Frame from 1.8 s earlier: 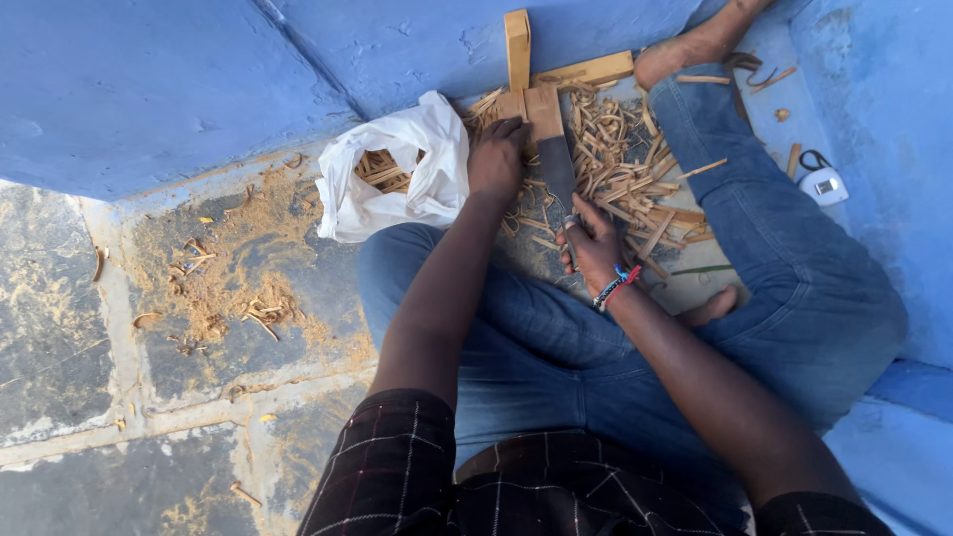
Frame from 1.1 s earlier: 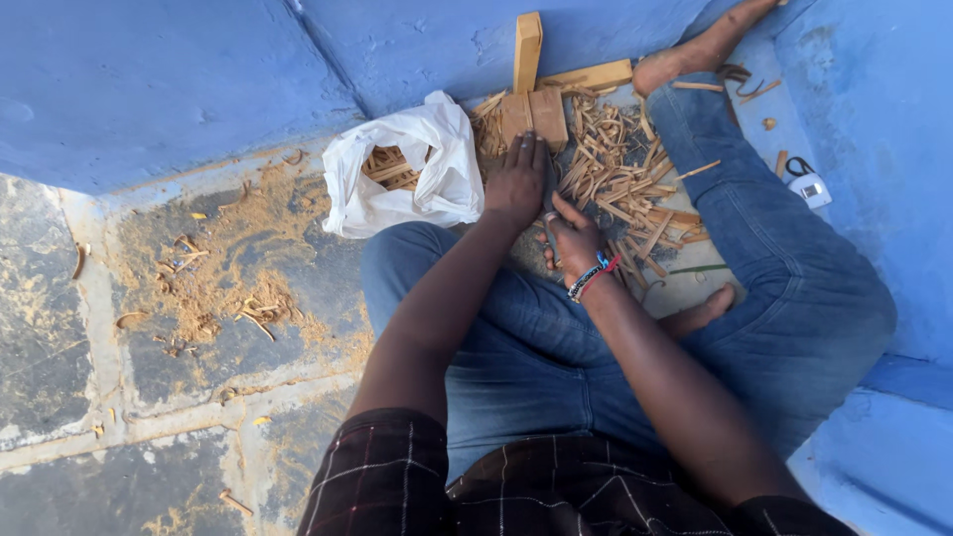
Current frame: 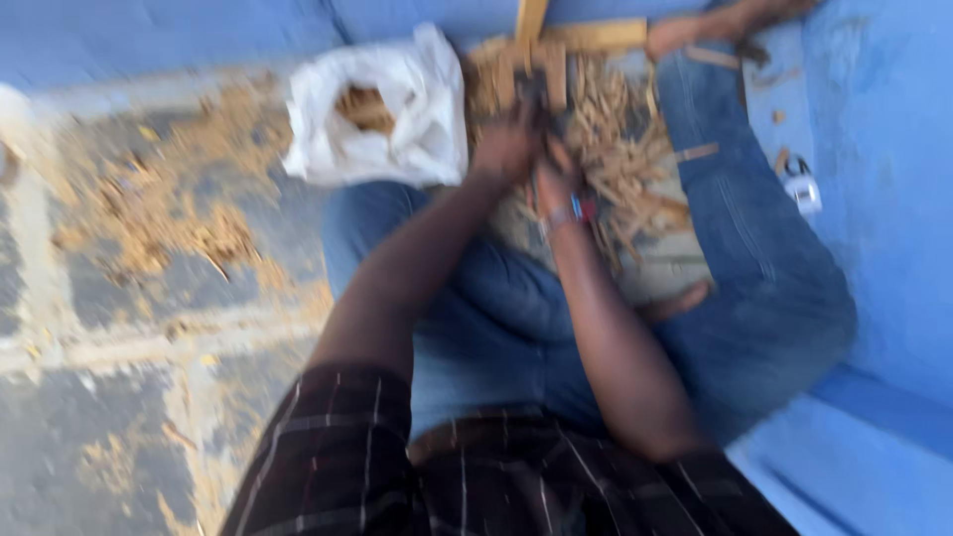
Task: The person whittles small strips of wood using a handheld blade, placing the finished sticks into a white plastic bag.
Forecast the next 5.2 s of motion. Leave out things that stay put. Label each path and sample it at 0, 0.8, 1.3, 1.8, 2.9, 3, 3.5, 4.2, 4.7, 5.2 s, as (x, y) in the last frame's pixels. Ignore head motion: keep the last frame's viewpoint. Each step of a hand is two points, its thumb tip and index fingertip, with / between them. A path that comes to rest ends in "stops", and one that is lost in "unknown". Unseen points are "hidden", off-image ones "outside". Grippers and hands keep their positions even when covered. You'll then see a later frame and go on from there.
wide flat dark metal chisel: (533, 107) (626, 98) (561, 115) (557, 122) (548, 119) (558, 126) (551, 139) (539, 141) (538, 130) (534, 82)
left hand: (531, 132)/(541, 99) (523, 119)/(539, 79) (522, 111)/(529, 99) (511, 114)/(522, 100) (526, 115)/(531, 101) (523, 110)/(531, 93) (517, 109)/(529, 86) (523, 107)/(530, 81) (524, 109)/(533, 80) (533, 120)/(540, 94)
right hand: (536, 134)/(538, 117) (598, 141)/(626, 119) (551, 160)/(566, 139) (550, 171)/(564, 146) (545, 177)/(562, 148) (545, 177)/(562, 147) (547, 183)/(559, 159) (537, 183)/(544, 159) (533, 168)/(543, 143) (536, 137)/(540, 113)

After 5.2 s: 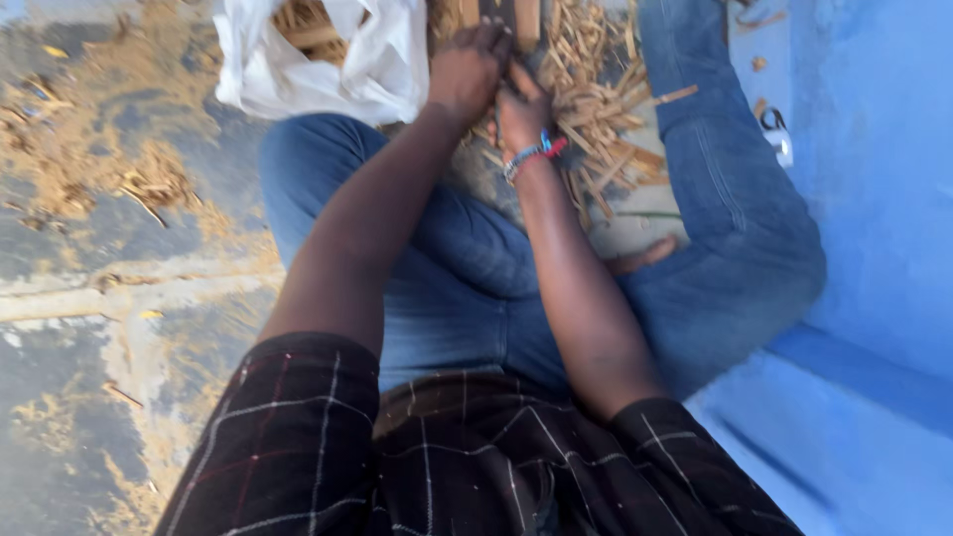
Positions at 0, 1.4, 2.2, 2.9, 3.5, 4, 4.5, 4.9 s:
wide flat dark metal chisel: (499, 21) (491, 7) (562, 66) (535, 68) (519, 88) (500, 95) (492, 68) (486, 69)
left hand: (498, 66)/(505, 35) (487, 69)/(499, 31) (481, 63)/(495, 34) (477, 52)/(485, 37) (478, 65)/(487, 26) (475, 58)/(486, 22) (474, 58)/(483, 15) (473, 66)/(457, 1)
right hand: (501, 84)/(505, 58) (495, 89)/(495, 73) (525, 104)/(522, 102) (515, 120)/(525, 99) (517, 144)/(527, 110) (507, 154)/(511, 120) (490, 113)/(494, 81) (481, 115)/(485, 71)

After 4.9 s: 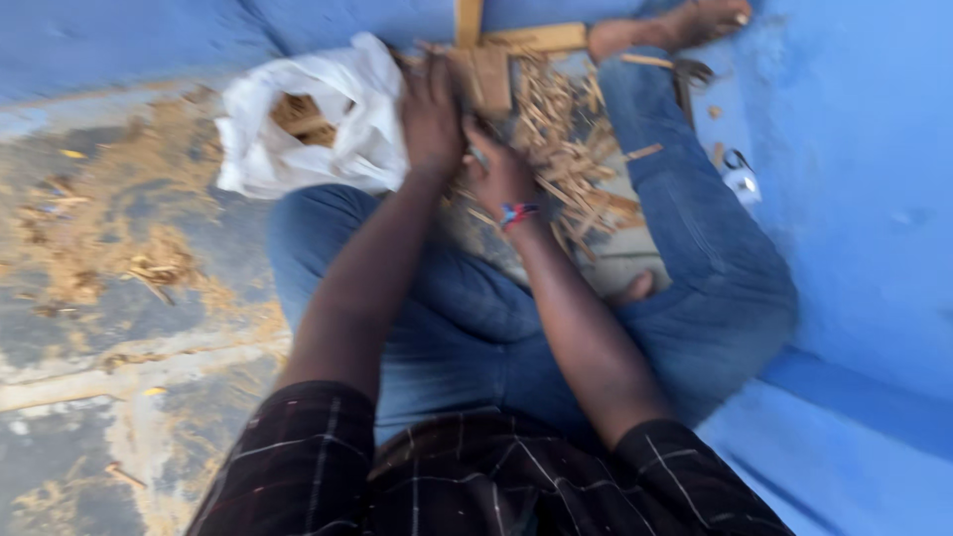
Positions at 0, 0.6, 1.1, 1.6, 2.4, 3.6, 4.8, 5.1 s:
wide flat dark metal chisel: (466, 113) (493, 125) (491, 124) (491, 115) (468, 86) (547, 87) (504, 114) (502, 119)
thin wooden strip: (461, 53) (460, 51) (462, 52) hidden hidden (461, 73) stops
left hand: (458, 111)/(436, 58) (462, 102)/(471, 73) (468, 101)/(471, 73) (470, 102)/(471, 68) (470, 126)/(470, 93) (455, 117)/(465, 97) (466, 110)/(466, 92) (462, 107)/(462, 82)
right hand: (467, 154)/(465, 115) (508, 175)/(509, 145) (504, 167)/(505, 140) (501, 160)/(502, 133) (485, 135)/(485, 111) (534, 141)/(539, 124) (507, 164)/(513, 147) (507, 176)/(515, 140)

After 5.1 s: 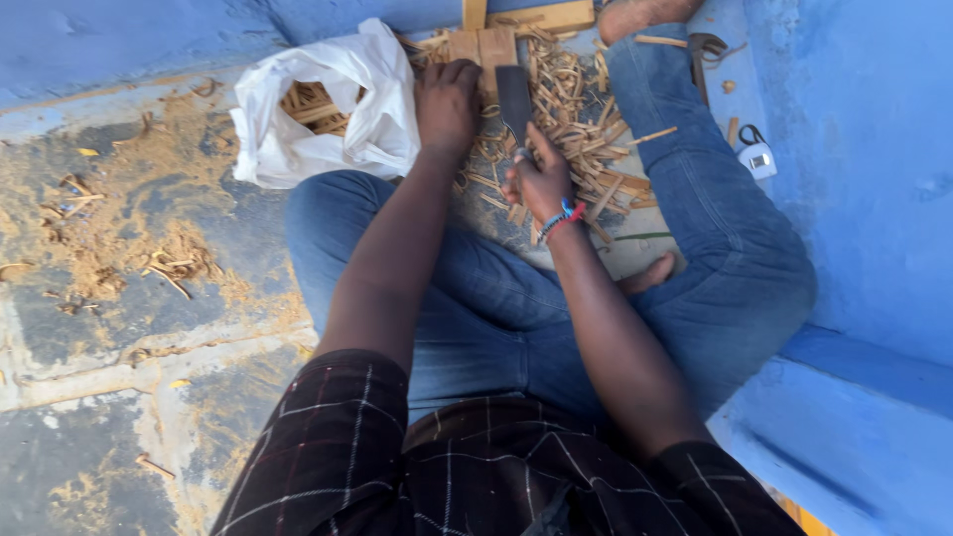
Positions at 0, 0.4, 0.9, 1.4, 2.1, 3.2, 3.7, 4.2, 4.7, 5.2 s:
wide flat dark metal chisel: (515, 104) (498, 122) (487, 81) (508, 106) (499, 117) (485, 129) (484, 123) (542, 106) (507, 105) (511, 106)
thin wooden strip: (479, 51) (483, 68) (478, 61) (473, 54) (460, 59) hidden hidden hidden (492, 85) (487, 91)
left hand: (476, 92)/(477, 67) (474, 92)/(451, 35) (479, 106)/(458, 44) (469, 96)/(479, 70) (457, 102)/(463, 78) (459, 118)/(464, 87) (473, 127)/(460, 79) (451, 75)/(455, 60) (473, 62)/(469, 34) (497, 73)/(497, 53)
right hand: (518, 161)/(527, 126) (507, 173)/(508, 139) (492, 129)/(497, 95) (512, 157)/(518, 123) (508, 164)/(512, 137) (490, 169)/(494, 145) (472, 133)/(480, 105) (539, 155)/(549, 126) (516, 157)/(521, 128) (516, 154)/(521, 124)

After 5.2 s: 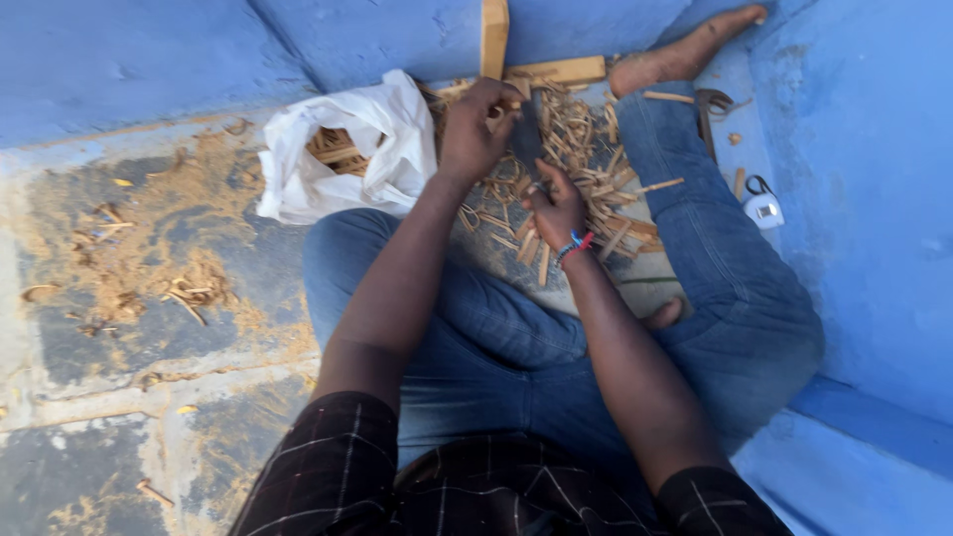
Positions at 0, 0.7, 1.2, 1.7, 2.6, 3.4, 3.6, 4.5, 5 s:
wide flat dark metal chisel: (527, 143) (546, 128) (539, 128) (539, 131) (542, 157) (547, 173) (536, 158) (515, 141) (513, 135)
thin wooden strip: (505, 129) (498, 135) (497, 145) (493, 145) hidden hidden hidden (500, 83) (499, 78)
left hand: (515, 113)/(516, 95) (480, 113)/(494, 99) (490, 140)/(492, 111) (500, 149)/(474, 133) unknown
right hand: (531, 188)/(537, 160) (548, 176)/(555, 152) (545, 174)/(550, 151) (543, 176)/(550, 151) (544, 182)/(552, 159) (545, 185)/(552, 168) (541, 186)/(551, 160) (524, 182)/(524, 160) (520, 176)/(523, 150)

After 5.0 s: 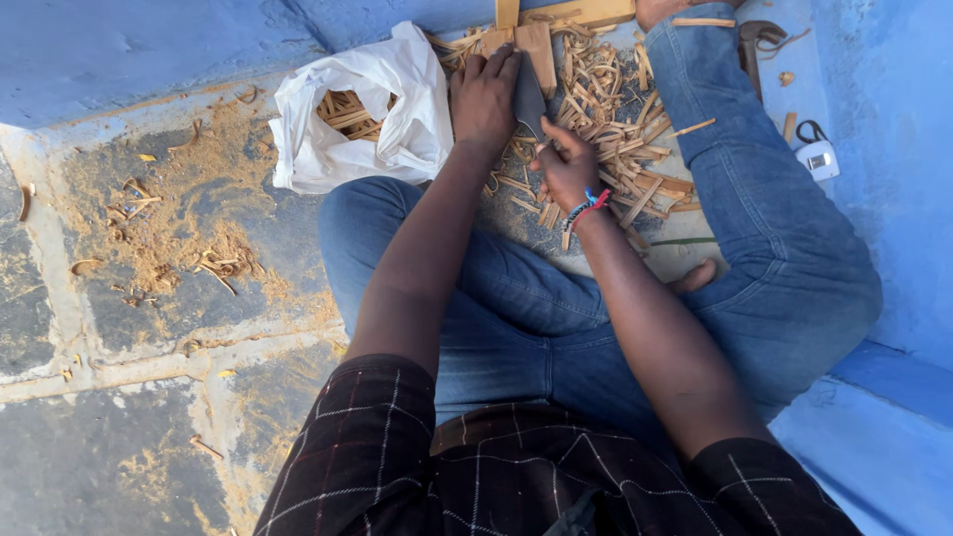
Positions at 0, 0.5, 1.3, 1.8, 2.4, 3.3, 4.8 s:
wide flat dark metal chisel: (530, 101) (533, 74) (570, 67) (535, 85) (536, 85) (511, 116) (519, 65)
thin wooden strip: (514, 39) (518, 50) (527, 70) (511, 67) (494, 63) (490, 40) hidden
left hand: (505, 92)/(514, 51) (497, 98)/(500, 28) (510, 80)/(519, 63) (495, 63)/(488, 54) (494, 114)/(487, 89) (487, 93)/(496, 58) (482, 86)/(479, 31)
right hand: (539, 146)/(541, 118) (541, 124)/(549, 96) (559, 125)/(572, 102) (532, 139)/(542, 115) (534, 138)/(543, 114) (522, 168)/(528, 139) (524, 107)/(526, 86)

